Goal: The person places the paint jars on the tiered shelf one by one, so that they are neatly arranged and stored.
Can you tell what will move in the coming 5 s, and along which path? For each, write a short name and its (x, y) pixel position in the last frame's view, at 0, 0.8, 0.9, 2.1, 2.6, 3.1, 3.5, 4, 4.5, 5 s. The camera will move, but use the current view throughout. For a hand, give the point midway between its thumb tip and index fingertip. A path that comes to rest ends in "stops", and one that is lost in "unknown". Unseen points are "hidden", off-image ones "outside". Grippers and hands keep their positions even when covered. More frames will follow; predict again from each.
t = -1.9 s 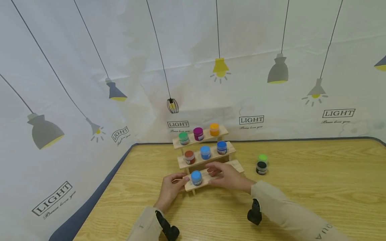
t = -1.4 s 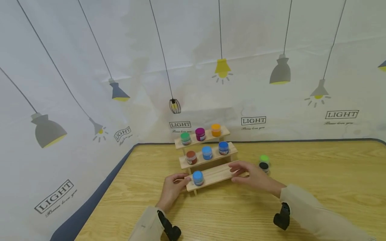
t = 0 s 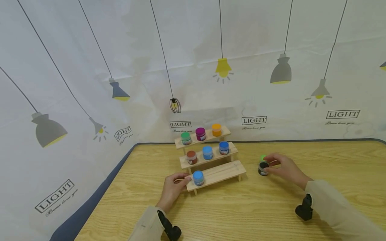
black paint jar: (264, 169) (263, 169) (264, 169) (264, 173) (258, 174) (245, 176) (233, 176) (220, 174) (217, 172) (216, 172)
right hand: (260, 162) (259, 163) (259, 164) (257, 168) (252, 169) (240, 171) (228, 171) (217, 170) (214, 168) (213, 169)

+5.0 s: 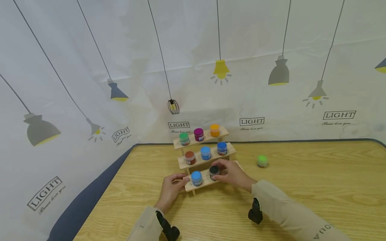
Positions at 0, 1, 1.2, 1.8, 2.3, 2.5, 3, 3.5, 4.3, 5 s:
lime green paint jar: (262, 161) (262, 161) (262, 161) (262, 161) (262, 161) (262, 161) (262, 161) (260, 161) (248, 162) (235, 167)
right hand: (212, 169) (227, 167) (234, 165) (254, 154) (257, 154) (257, 155) (257, 157) (256, 157) (244, 158) (232, 163)

